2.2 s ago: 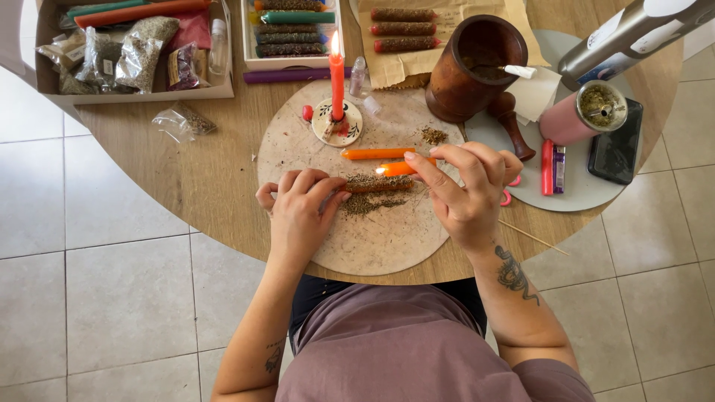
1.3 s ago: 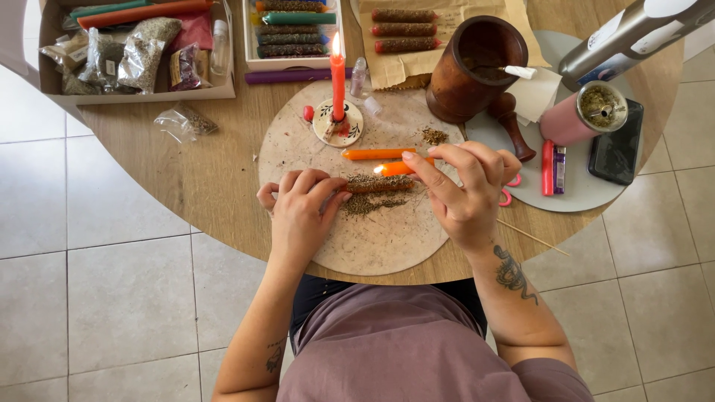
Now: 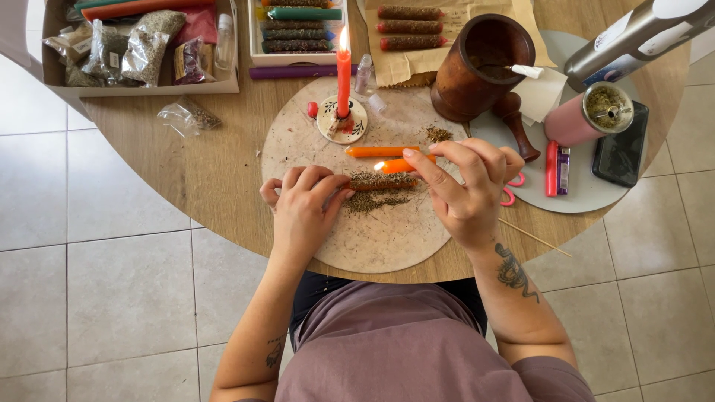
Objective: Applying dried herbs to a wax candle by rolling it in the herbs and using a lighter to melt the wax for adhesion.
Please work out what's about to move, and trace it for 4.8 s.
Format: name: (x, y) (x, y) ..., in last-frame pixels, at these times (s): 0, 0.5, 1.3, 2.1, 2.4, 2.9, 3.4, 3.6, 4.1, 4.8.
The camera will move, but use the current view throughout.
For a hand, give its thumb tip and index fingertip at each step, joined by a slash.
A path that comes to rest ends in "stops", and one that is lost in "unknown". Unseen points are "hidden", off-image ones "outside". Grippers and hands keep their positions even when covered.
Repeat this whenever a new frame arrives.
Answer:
short orange candle: (403, 165) (402, 165) (396, 165) (392, 166) (390, 165) (390, 166) (390, 166) (388, 164) (386, 164) (383, 166)
right hand: (416, 165)/(408, 154) (414, 165)/(407, 153) (410, 163)/(401, 152) (405, 163)/(397, 152) (403, 163)/(396, 152) (401, 162)/(394, 153) (400, 163)/(394, 152) (399, 163)/(393, 152) (398, 162)/(390, 153) (395, 163)/(386, 154)

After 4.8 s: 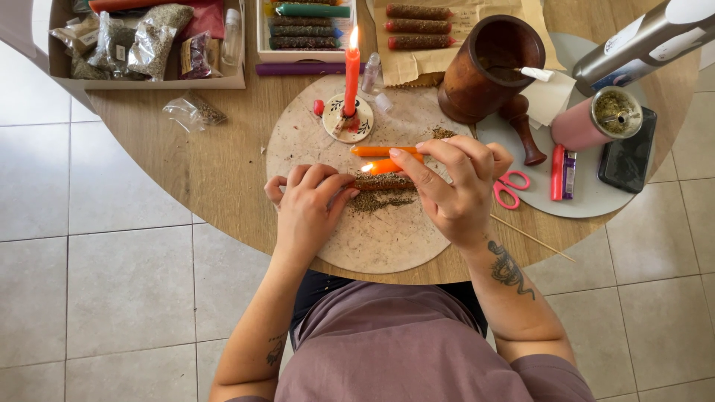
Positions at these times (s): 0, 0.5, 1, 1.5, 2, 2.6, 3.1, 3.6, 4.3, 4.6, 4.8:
short orange candle: (390, 166) (389, 166) (388, 166) (386, 166) (384, 167) (385, 165) (388, 164) (399, 166) (410, 165) stops
right hand: (402, 164)/(394, 154) (399, 165)/(393, 154) (398, 165)/(392, 154) (396, 167)/(390, 154) (392, 167)/(387, 154) (394, 165)/(389, 154) (400, 164)/(393, 152) (411, 167)/(404, 153) (419, 166)/(415, 151) stops

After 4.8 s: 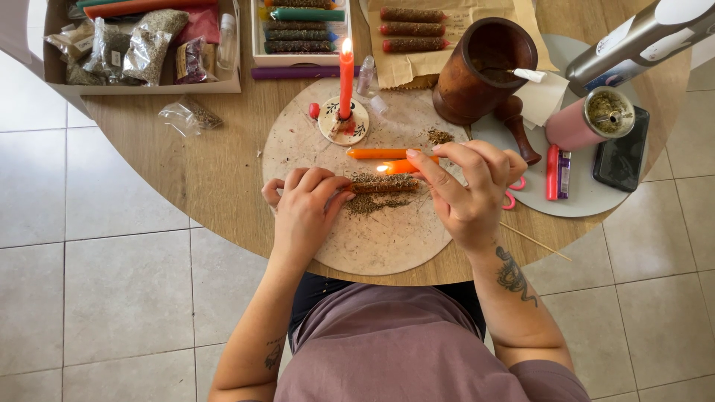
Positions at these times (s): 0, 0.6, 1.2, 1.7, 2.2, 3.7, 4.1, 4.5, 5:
short orange candle: (407, 166) (418, 165) (419, 166) (425, 165) (427, 166) (437, 165) (438, 164) (438, 164) (444, 163)
right hand: (416, 167)/(412, 153) (426, 166)/(422, 155) (427, 167)/(423, 155) (433, 167)/(431, 155) (435, 167)/(433, 155) (444, 163)/(442, 154) (447, 161)/(444, 153) (445, 163)/(444, 154) (452, 163)/(450, 152)

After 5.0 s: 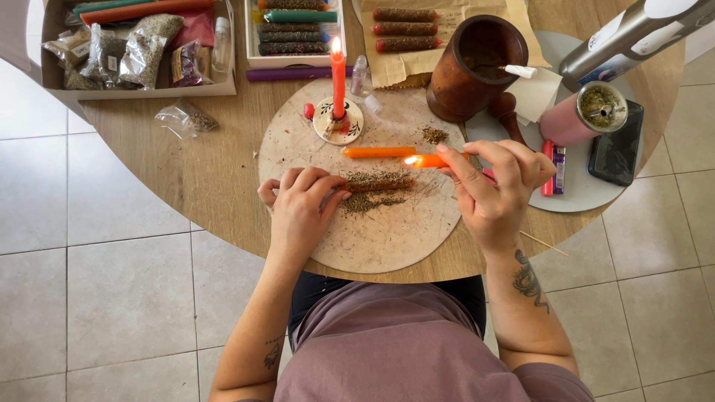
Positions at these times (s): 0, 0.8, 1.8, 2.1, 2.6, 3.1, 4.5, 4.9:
short orange candle: (436, 161) (436, 162) (449, 161) (453, 161) (456, 162) (456, 161) (452, 171) (448, 171)
right hand: (443, 160)/(441, 150) (444, 161)/(442, 150) (455, 162)/(455, 149) (462, 163)/(460, 150) (465, 164)/(462, 151) (464, 163)/(463, 150) (448, 178)/(455, 160) (417, 191)/(417, 180)

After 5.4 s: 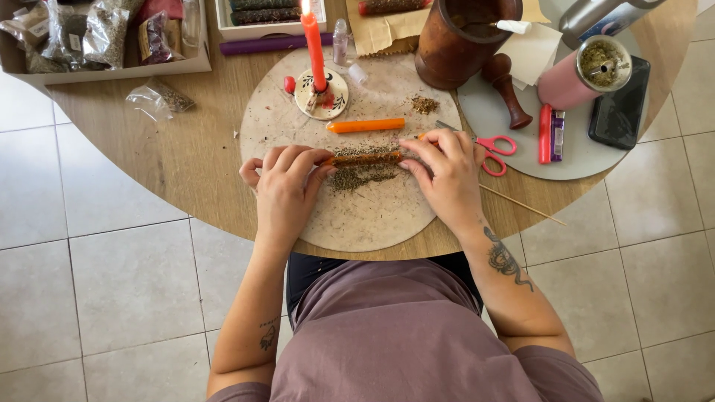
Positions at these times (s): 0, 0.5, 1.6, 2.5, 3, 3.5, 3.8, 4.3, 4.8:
herb-coated orange candle: (364, 160) (360, 153) (342, 152) (336, 149) (355, 158) (371, 167) (373, 171) (364, 173) (347, 172)
pile of dried green herbs: (359, 176) (354, 175) (372, 165) (362, 161) (363, 150) (363, 150) (363, 150) (352, 154) (347, 153)
left hand: (331, 165)/(328, 156) (340, 155)/(332, 148) (310, 158)/(307, 150) (301, 156)/(299, 149) (323, 164)/(320, 156) (340, 176)/(339, 167) (340, 178)/(338, 168) stops
right hand: (405, 160)/(404, 147) (340, 234)/(337, 193) (375, 232)/(369, 180) (392, 202)/(383, 159) (392, 181)/(398, 160) (418, 176)/(412, 161) (394, 148)/(388, 140) (369, 149)/(375, 144) (340, 168)/(349, 160)

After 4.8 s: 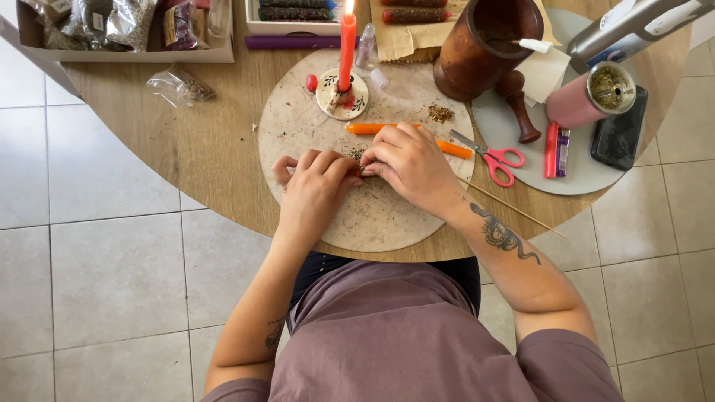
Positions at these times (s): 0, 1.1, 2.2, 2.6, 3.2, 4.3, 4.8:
herb-coated orange candle: (365, 173) (373, 171) (381, 167) (382, 167) (384, 167) (385, 167) (388, 173)
pile of dried green herbs: (356, 154) (356, 154) (356, 154) (356, 154) (356, 154) (375, 155) (372, 157)
right hand: (361, 168)/(370, 162) (380, 165)/(388, 157) (395, 160)/(401, 157) (397, 163)/(404, 157) (403, 163)/(407, 158) (409, 176)/(403, 155) (398, 154)/(398, 147)

